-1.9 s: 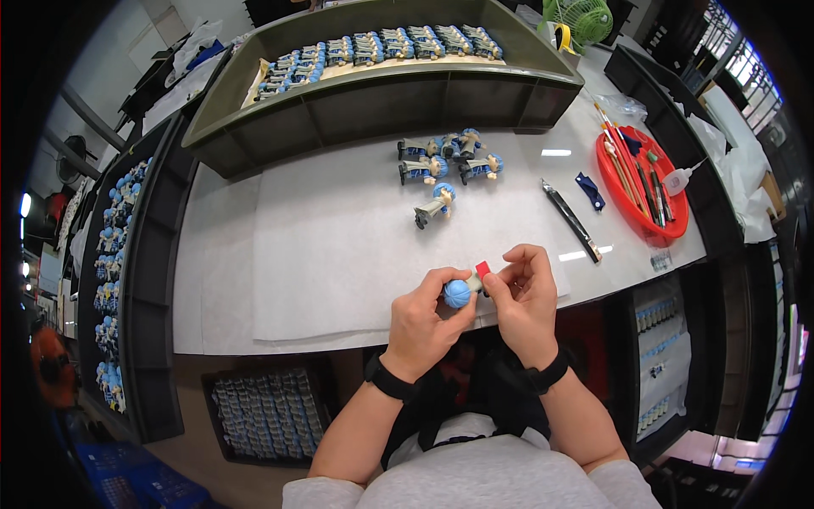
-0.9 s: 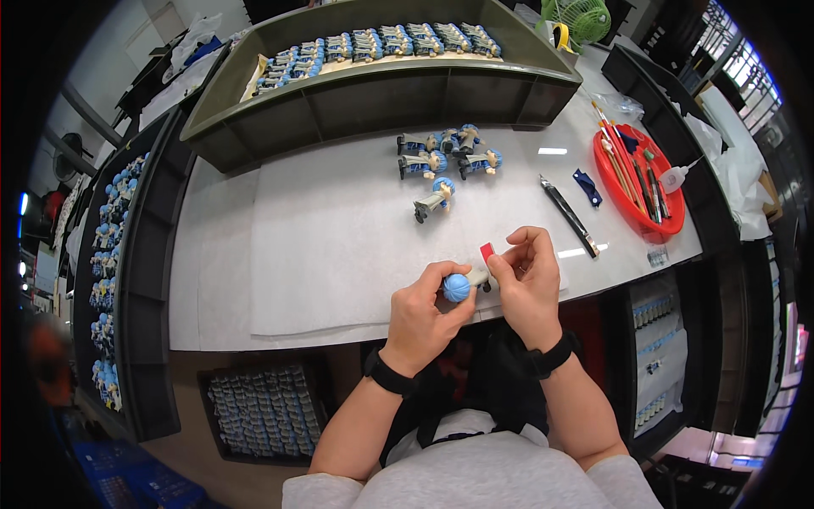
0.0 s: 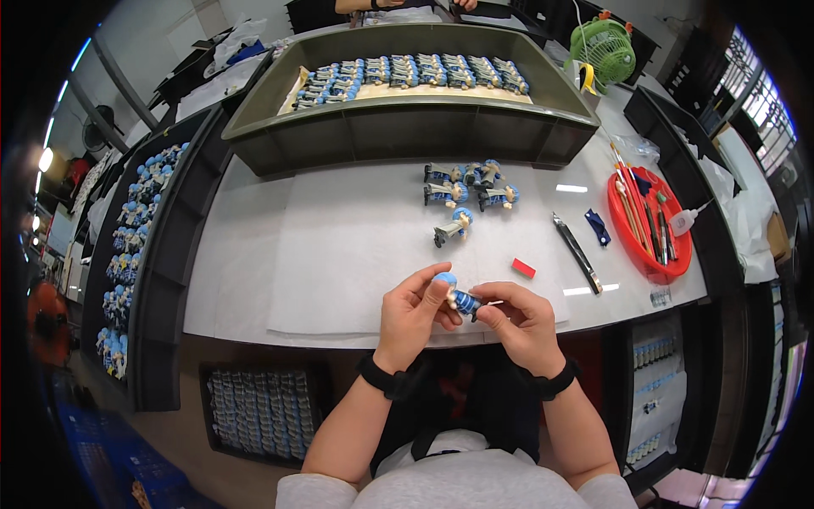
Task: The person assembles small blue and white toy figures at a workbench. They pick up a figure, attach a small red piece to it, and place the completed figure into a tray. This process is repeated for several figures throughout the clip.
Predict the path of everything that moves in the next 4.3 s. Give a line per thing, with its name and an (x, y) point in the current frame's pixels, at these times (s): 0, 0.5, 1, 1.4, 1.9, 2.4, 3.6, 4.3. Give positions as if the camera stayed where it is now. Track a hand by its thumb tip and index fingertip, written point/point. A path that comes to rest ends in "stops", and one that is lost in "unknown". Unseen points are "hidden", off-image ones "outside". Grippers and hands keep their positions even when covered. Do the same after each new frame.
blue-haired toy figure: (458, 296) (461, 289) (453, 286) (536, 282) (671, 425) (647, 436) hidden hidden
blue-haired toy figure: (453, 227) (453, 227) (453, 227) (453, 227) (453, 227) (453, 227) (465, 270) (456, 289)
left hand: (441, 279)/(451, 270) (449, 283)/(448, 260) (439, 293)/(434, 254) (409, 284)/(412, 260) (396, 268)/(396, 250) (407, 266)/(405, 252) (477, 258)/(470, 237) (444, 289)/(445, 267)
right hand: (479, 314)/(479, 283) (474, 316)/(488, 268) (484, 300)/(481, 270) (541, 299)/(541, 270) (671, 426)/(674, 426) (647, 441)/(649, 437) (560, 339)/(557, 323) (470, 311)/(483, 272)

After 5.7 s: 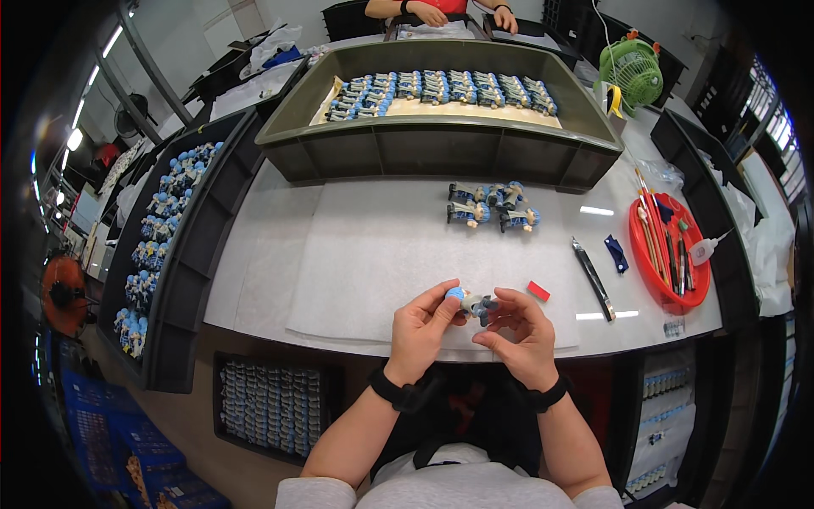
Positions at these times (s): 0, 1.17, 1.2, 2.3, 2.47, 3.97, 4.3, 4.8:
blue-haired toy figure: (468, 303) (697, 395) (695, 409) hidden hidden hidden hidden hidden
blue-haired toy figure: (469, 214) (469, 214) (469, 214) (469, 214) (469, 214) (465, 303) stops
left hand: (458, 301)/(459, 282) (415, 287)/(418, 274) (415, 286)/(418, 273) (426, 297)/(428, 285) (455, 279)/(456, 269) (453, 295)/(458, 270) stops
right hand: (475, 343)/(496, 291) (689, 404)/(695, 397) (692, 417)/(698, 411) (653, 468)/(660, 464) (680, 458)/(685, 459) (486, 322)/(483, 301) (481, 327)/(499, 287) (477, 338)/(494, 294)

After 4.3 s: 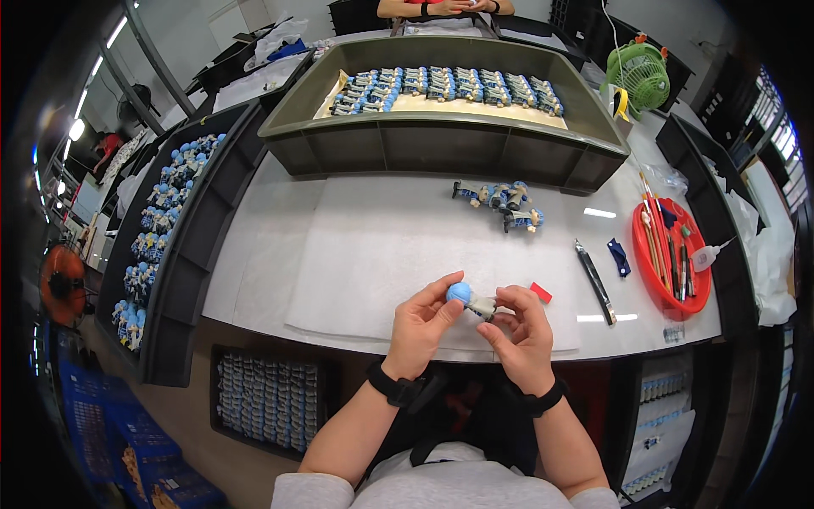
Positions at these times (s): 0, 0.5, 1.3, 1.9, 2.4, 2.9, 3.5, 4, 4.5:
blue-haired toy figure: (471, 302) (473, 301) (471, 307) (522, 301) (681, 451) (661, 471) (669, 466) stops
blue-haired toy figure: (653, 442) (653, 442) (653, 442) (653, 442) (653, 442) (653, 442) (653, 442) (654, 441) (648, 423)
left hand: (459, 303)/(460, 275) (459, 297)/(464, 273) (460, 313)/(458, 272) (421, 291)/(424, 267) (389, 272)/(390, 251) (377, 266)/(389, 250) (387, 272)/(400, 261) (401, 279)/(406, 264) (402, 277)/(408, 264)
right hand: (483, 327)/(502, 288) (479, 338)/(497, 294) (477, 336)/(492, 297) (534, 317)/(536, 293) (676, 455)/(681, 454) (659, 473)/(664, 472) (665, 445)/(668, 443) (648, 438)/(652, 439) (642, 424)/(648, 419)

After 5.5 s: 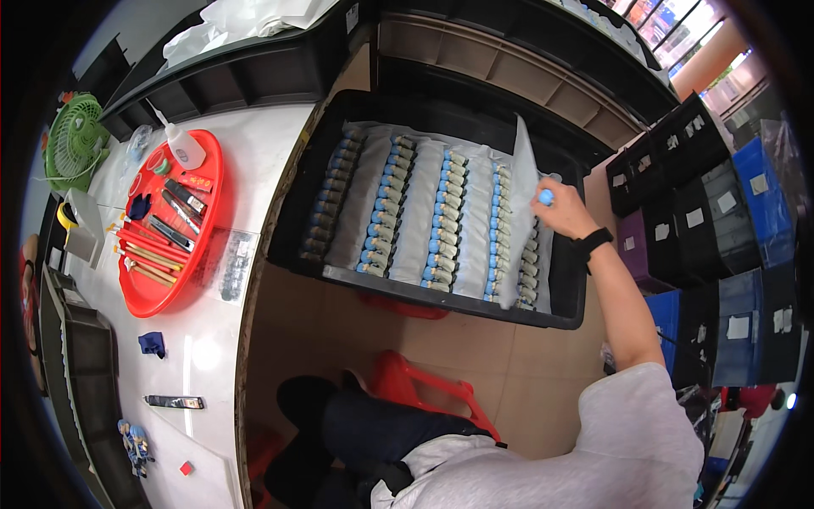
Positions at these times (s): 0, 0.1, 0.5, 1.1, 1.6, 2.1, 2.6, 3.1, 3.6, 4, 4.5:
small red block: (186, 468) (186, 468) (186, 468) (186, 468) (186, 468) (186, 468) (186, 468) (186, 468) (190, 449) (208, 481) (205, 494)
blue-haired toy figure: (547, 197) (569, 200) (498, 198) (471, 242) (471, 245) (471, 245) hidden hidden hidden hidden hidden
white liner sheet: (521, 213) (540, 218) (511, 221) (476, 229) stops
blue-haired toy figure: hidden hidden hidden hidden (531, 252) (531, 250) (478, 218) outside (220, 508) (227, 504) (231, 506)
left hand: outside outside outside outside outside outside outside outside outside outside/(217, 505) outside
right hand: (537, 204)/(539, 195) (557, 205)/(560, 200) (485, 208)/(482, 202) (477, 242)/(471, 219) (535, 259)/(541, 249) (535, 254)/(540, 246) (495, 222)/(492, 217) outside/(212, 508) (193, 451)/(186, 448) (207, 487)/(204, 477) (209, 495)/(204, 494)

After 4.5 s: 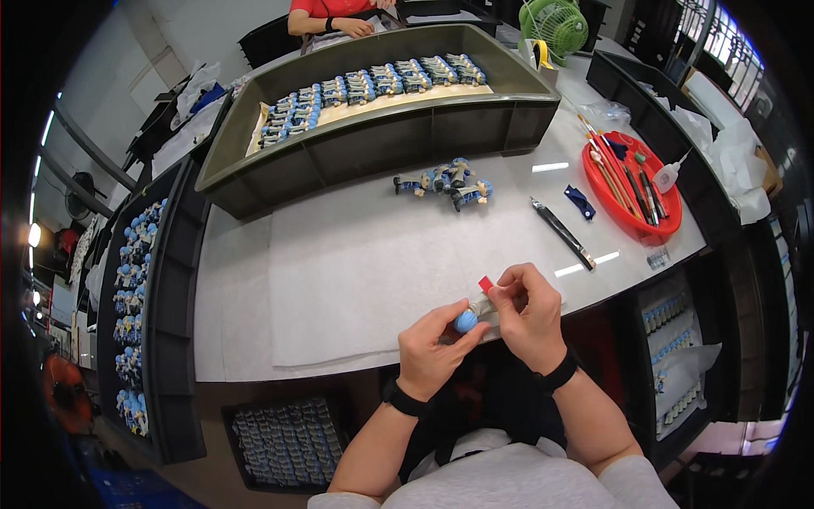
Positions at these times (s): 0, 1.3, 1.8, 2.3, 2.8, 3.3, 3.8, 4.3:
small red block: (486, 285) (512, 283) (497, 297) (500, 298) (498, 297) (496, 290) (515, 285) (546, 260)
right hand: (499, 291)/(505, 286) (519, 284)/(545, 276) (504, 300)/(530, 292) (504, 302)/(528, 299) (503, 301)/(525, 298) (500, 296)/(523, 293) (520, 289)/(544, 287) (552, 267)/(564, 259)

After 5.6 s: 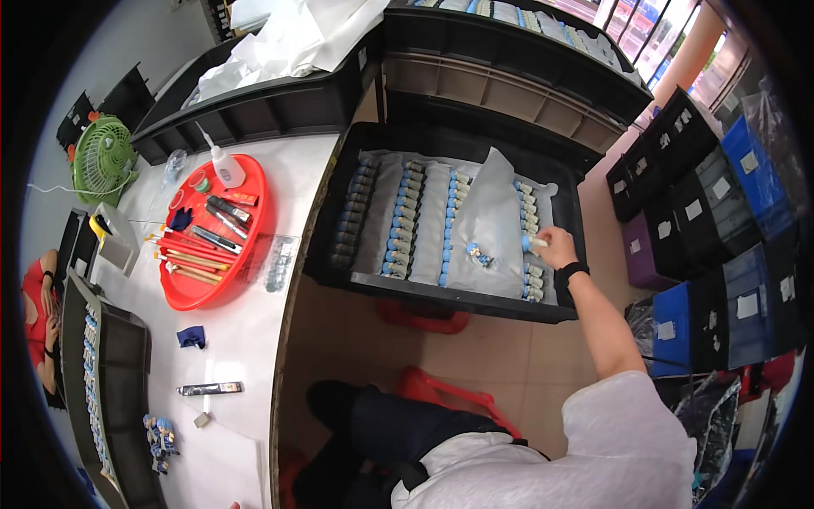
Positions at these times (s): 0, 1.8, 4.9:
small red block: (202, 420) (202, 420) (223, 449)
left hand: outside/(235, 507) outside (257, 478)/(236, 460)
right hand: (539, 247)/(541, 238) (550, 243)/(546, 240) (227, 445)/(214, 439)

